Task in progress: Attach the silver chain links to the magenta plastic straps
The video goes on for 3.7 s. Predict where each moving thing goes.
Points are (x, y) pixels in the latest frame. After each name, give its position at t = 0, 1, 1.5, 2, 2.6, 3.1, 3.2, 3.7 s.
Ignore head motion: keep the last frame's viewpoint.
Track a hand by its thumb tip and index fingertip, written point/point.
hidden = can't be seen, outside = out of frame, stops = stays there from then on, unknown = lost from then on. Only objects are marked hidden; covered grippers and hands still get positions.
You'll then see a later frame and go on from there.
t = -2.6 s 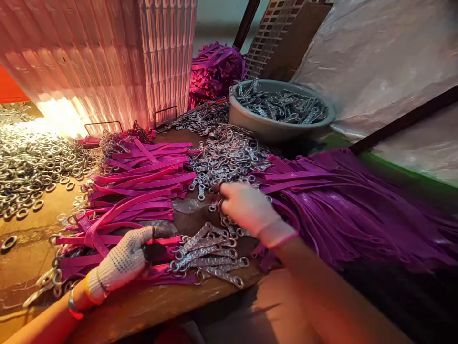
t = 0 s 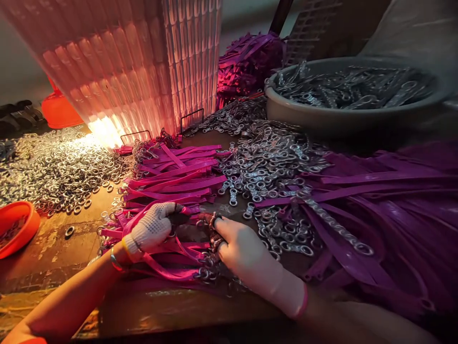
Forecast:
long textured silver link: (335, 224) (335, 224) (335, 224) (304, 201) (202, 237) (190, 245) (192, 245) (213, 278)
handful of small metal rings: hidden hidden hidden (173, 242) (169, 256) hidden hidden hidden
magenta plastic strap: (172, 271) (176, 279) (193, 278) (189, 280) hidden hidden hidden hidden
left hand: (186, 221)/(186, 220) (176, 256)/(182, 261) (188, 261)/(194, 251) (173, 217)/(187, 225) (186, 235)/(185, 241) (188, 247)/(185, 248) (183, 234)/(180, 233) (196, 220)/(188, 215)
right hand: (218, 237)/(203, 233) (203, 252)/(199, 249) (216, 249)/(218, 243) (272, 208)/(266, 203) (202, 236)/(186, 229) (194, 261)/(196, 258) (188, 276)/(192, 274) (219, 235)/(203, 225)

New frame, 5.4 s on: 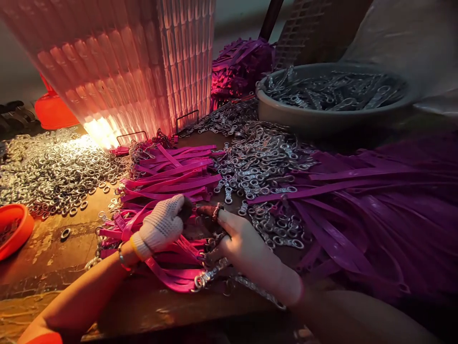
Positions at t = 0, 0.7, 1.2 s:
left hand: (193, 217)/(191, 216) (181, 223)/(179, 238) (181, 240)/(182, 247)
right hand: (219, 233)/(194, 215) (206, 243)/(194, 241) (204, 246)/(194, 238)

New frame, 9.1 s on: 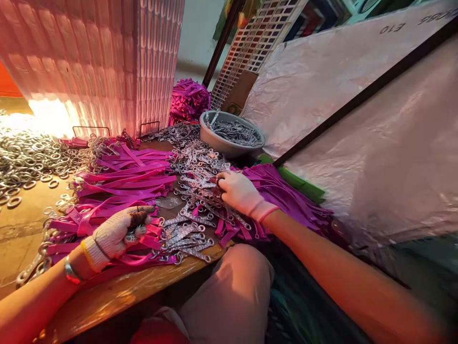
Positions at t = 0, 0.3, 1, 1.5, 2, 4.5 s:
bunch of long silver links: (204, 183) (223, 194) stops
handful of small metal rings: (137, 231) (147, 236) (145, 239) hidden hidden (149, 237)
left hand: (148, 218)/(153, 210) (163, 233)/(169, 217) (161, 221)/(160, 227) (155, 218)/(156, 218) (150, 220)/(153, 220) (158, 218)/(157, 230)
right hand: (218, 192)/(216, 190) (191, 217)/(187, 218) (157, 219)/(150, 208) (161, 212)/(159, 205) (157, 215)/(154, 207) (168, 225)/(159, 227)

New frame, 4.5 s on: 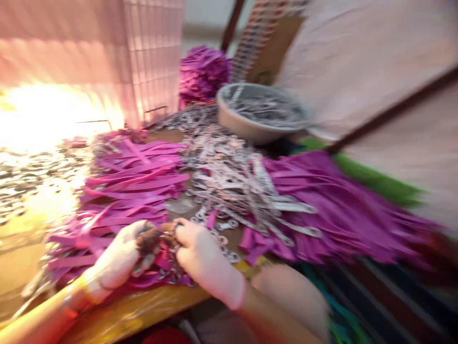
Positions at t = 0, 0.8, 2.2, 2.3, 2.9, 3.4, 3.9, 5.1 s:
left hand: (156, 235)/(156, 248) (131, 222)/(137, 225) (134, 217)/(141, 216) (130, 221)/(140, 219) (144, 244)/(143, 256) unknown
right hand: (171, 242)/(159, 243) (181, 220)/(172, 214) (177, 234)/(166, 236) (179, 236)/(164, 234) (167, 247)/(163, 257) (172, 256)/(162, 251) (166, 263)/(162, 261) (151, 253)/(128, 239)

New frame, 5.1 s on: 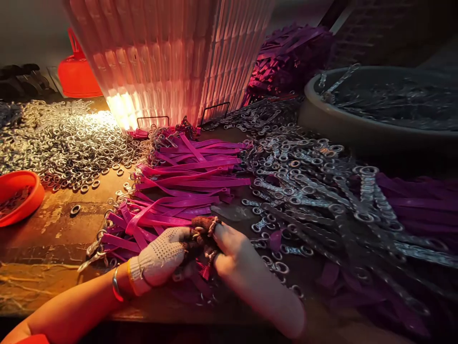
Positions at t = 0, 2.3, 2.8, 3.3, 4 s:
right hand: (209, 249)/(187, 227) (237, 227)/(222, 218) (223, 249)/(216, 252) (229, 258)/(219, 250) (233, 250)/(231, 249)

